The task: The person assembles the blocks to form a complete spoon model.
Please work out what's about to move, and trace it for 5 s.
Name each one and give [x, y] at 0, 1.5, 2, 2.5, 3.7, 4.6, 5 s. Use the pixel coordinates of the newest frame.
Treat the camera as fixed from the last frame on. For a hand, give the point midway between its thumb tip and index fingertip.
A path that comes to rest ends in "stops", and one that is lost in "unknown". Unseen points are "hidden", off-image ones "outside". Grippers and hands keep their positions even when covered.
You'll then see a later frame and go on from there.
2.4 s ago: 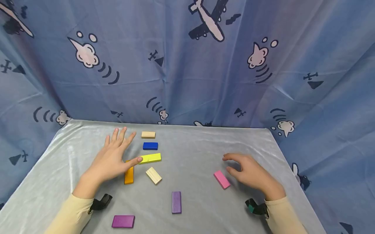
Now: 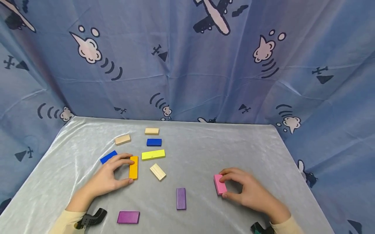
pink block: [220, 185] [212, 198] stops
orange block: [134, 168] [134, 167] [133, 166] [143, 164] [209, 171] [209, 175] [209, 175]
left hand: [141, 172] [141, 171] [140, 170] [149, 169] [215, 175] [215, 178] [214, 179]
right hand: [227, 189] [217, 202] [217, 204] [217, 203] [217, 203] [217, 200] [216, 200]

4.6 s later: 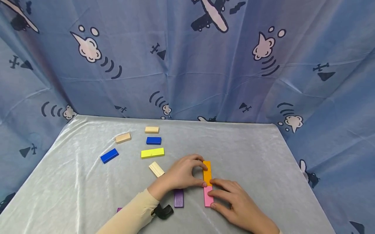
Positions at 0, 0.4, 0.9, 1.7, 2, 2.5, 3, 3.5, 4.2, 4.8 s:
violet block: [179, 197] [179, 197] [179, 197] [179, 197] [179, 197] [179, 197] [179, 197] [179, 196] [179, 196] [199, 216]
left hand: [213, 177] [212, 178] [212, 178] [203, 176] [195, 177] [187, 183] [186, 194] [186, 200] [185, 200] [204, 218]

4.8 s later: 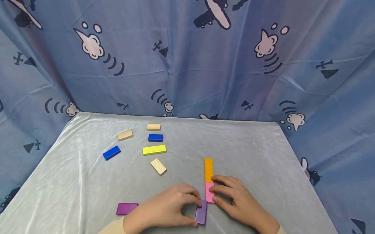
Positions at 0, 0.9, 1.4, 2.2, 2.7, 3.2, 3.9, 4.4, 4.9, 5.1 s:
violet block: [201, 212] [210, 215] stops
left hand: [206, 215] [215, 218] [215, 219] [214, 217] [214, 217] [215, 216] [175, 201] [141, 205] [130, 212] [129, 211]
right hand: [216, 194] [216, 194] [217, 194] [216, 201] [216, 206] stops

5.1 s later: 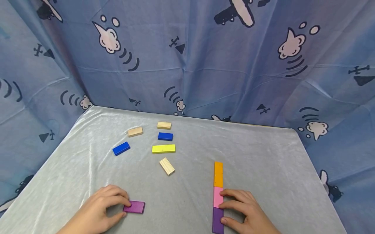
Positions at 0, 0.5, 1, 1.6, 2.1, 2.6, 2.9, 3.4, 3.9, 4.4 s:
magenta-purple block: [134, 207] [139, 198] [155, 180] [196, 165] [216, 156] [219, 158] stops
left hand: [136, 211] [140, 202] [157, 184] [196, 168] [218, 158] [221, 158] [222, 159] [221, 160] [221, 160] [215, 148]

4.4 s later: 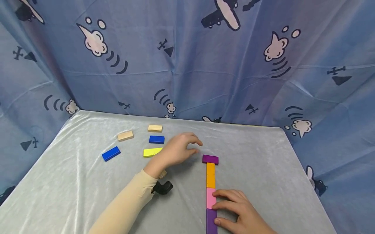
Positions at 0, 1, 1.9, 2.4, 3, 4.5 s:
yellow block: [154, 152] [154, 152] [156, 152] [156, 150] [169, 146] [212, 152]
left hand: [206, 148] [163, 149] [154, 155] [155, 154] [167, 149] [210, 152]

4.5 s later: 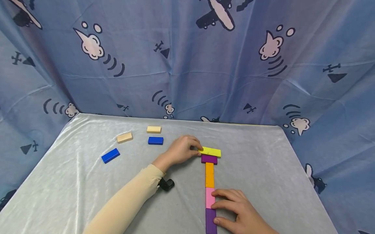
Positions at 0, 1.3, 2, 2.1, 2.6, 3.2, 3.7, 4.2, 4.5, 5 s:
striped natural wood block: [158, 172] [158, 172] [158, 172] [158, 172] [158, 172] [158, 172] [158, 170] [158, 169] [158, 167] [160, 156]
left hand: [208, 152] [204, 153] [194, 151] [193, 152] [177, 156] [166, 172] [167, 174] [166, 174] [166, 172] [168, 159]

